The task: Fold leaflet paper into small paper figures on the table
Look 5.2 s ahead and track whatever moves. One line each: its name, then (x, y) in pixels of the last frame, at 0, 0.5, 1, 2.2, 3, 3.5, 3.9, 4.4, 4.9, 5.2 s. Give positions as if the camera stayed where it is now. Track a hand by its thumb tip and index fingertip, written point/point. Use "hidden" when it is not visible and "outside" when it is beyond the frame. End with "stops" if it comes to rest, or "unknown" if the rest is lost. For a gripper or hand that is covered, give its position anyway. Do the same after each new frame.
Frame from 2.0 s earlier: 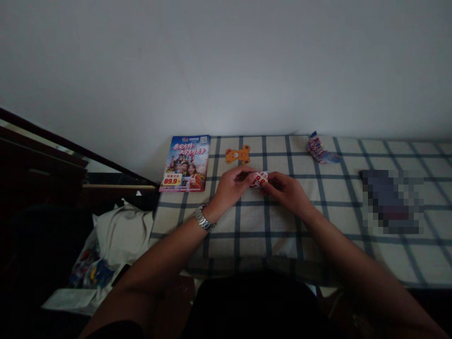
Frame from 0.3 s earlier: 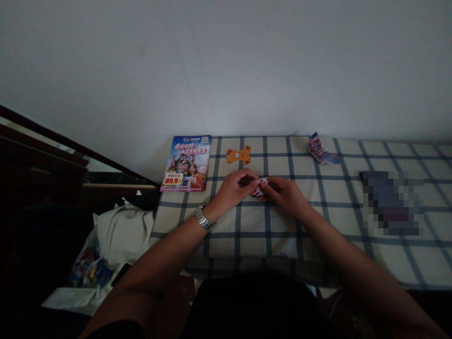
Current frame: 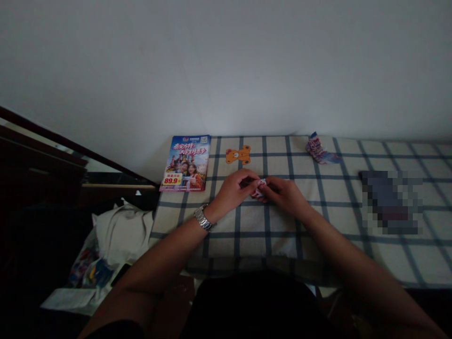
small folded leaflet paper: (258, 188) (259, 190) (260, 191) (260, 186) (258, 183) (260, 181) (260, 181) (262, 181) stops
right hand: (260, 187)/(259, 193) (261, 186)/(261, 192) (263, 184)/(262, 191) (262, 183)/(261, 192) (263, 183)/(260, 187) (265, 182)/(260, 184) (262, 186)/(261, 189) (264, 182)/(262, 187) (265, 181)/(263, 184) (265, 180)/(263, 184)

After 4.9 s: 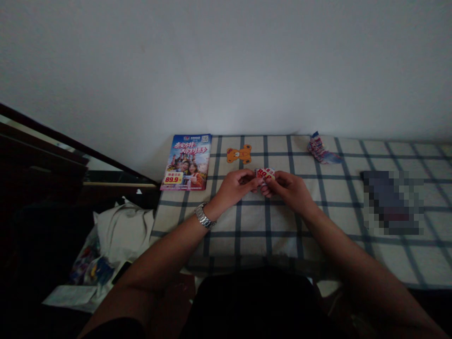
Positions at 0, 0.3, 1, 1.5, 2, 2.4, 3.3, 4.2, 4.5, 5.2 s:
left hand: (264, 181)/(259, 185) (264, 182)/(258, 189) (260, 177)/(258, 175) (259, 179)/(256, 180) (262, 182)/(260, 177) (259, 181)/(258, 180) (262, 184)/(262, 182) (257, 178)/(256, 177) (256, 176)/(254, 176) (254, 178)/(257, 174)

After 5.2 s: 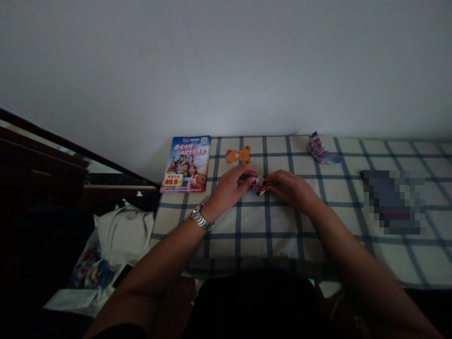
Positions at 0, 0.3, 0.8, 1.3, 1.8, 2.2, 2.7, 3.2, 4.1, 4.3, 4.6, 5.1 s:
left hand: (254, 179)/(256, 175) (252, 183)/(256, 184) (252, 186)/(250, 183) (252, 186)/(250, 185) (254, 189)/(255, 188) (257, 193)/(259, 188) (256, 190)/(256, 188) (258, 190)/(256, 187) (256, 180)/(255, 176) stops
right hand: (268, 189)/(265, 185) (270, 187)/(269, 184) (273, 185)/(274, 184) (272, 189)/(270, 184) (268, 190)/(265, 188) (268, 190)/(266, 187) (267, 188)/(267, 186) (266, 188)/(264, 187) (264, 181)/(263, 176) (264, 181)/(264, 176) (264, 180)/(263, 172) (263, 181)/(263, 179)

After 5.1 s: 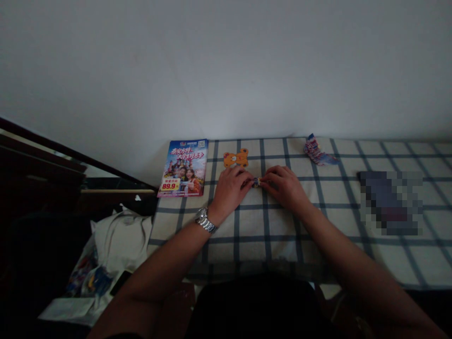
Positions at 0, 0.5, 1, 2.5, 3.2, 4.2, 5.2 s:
left hand: (253, 182)/(252, 181) (255, 188)/(255, 183) (256, 186)/(256, 181) (258, 185)/(257, 184) (258, 185)/(256, 186) (260, 188)/(259, 187) (260, 188)/(259, 190)

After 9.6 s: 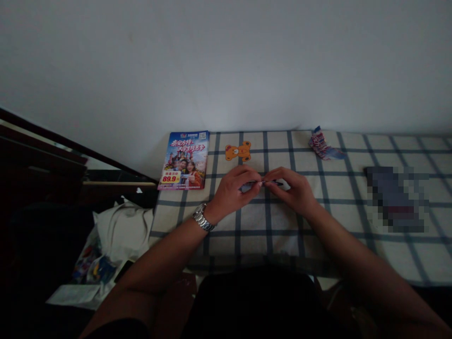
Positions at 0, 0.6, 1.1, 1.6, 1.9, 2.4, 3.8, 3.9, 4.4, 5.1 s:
left hand: (261, 184)/(261, 186) (258, 180)/(259, 183) (259, 179)/(258, 179) (260, 179)/(258, 180) (261, 181)/(260, 181) (261, 184)/(261, 185) (258, 176)/(257, 179) (257, 174)/(255, 179) (254, 175)/(255, 173) (260, 184)/(263, 175)
right hand: (268, 186)/(265, 184) (266, 184)/(264, 180) (268, 182)/(265, 178) (269, 182)/(265, 181) (266, 183)/(264, 186) (266, 183)/(265, 187) (270, 177)/(269, 182) (270, 175)/(268, 180) (272, 171)/(272, 182) (273, 169)/(271, 178)

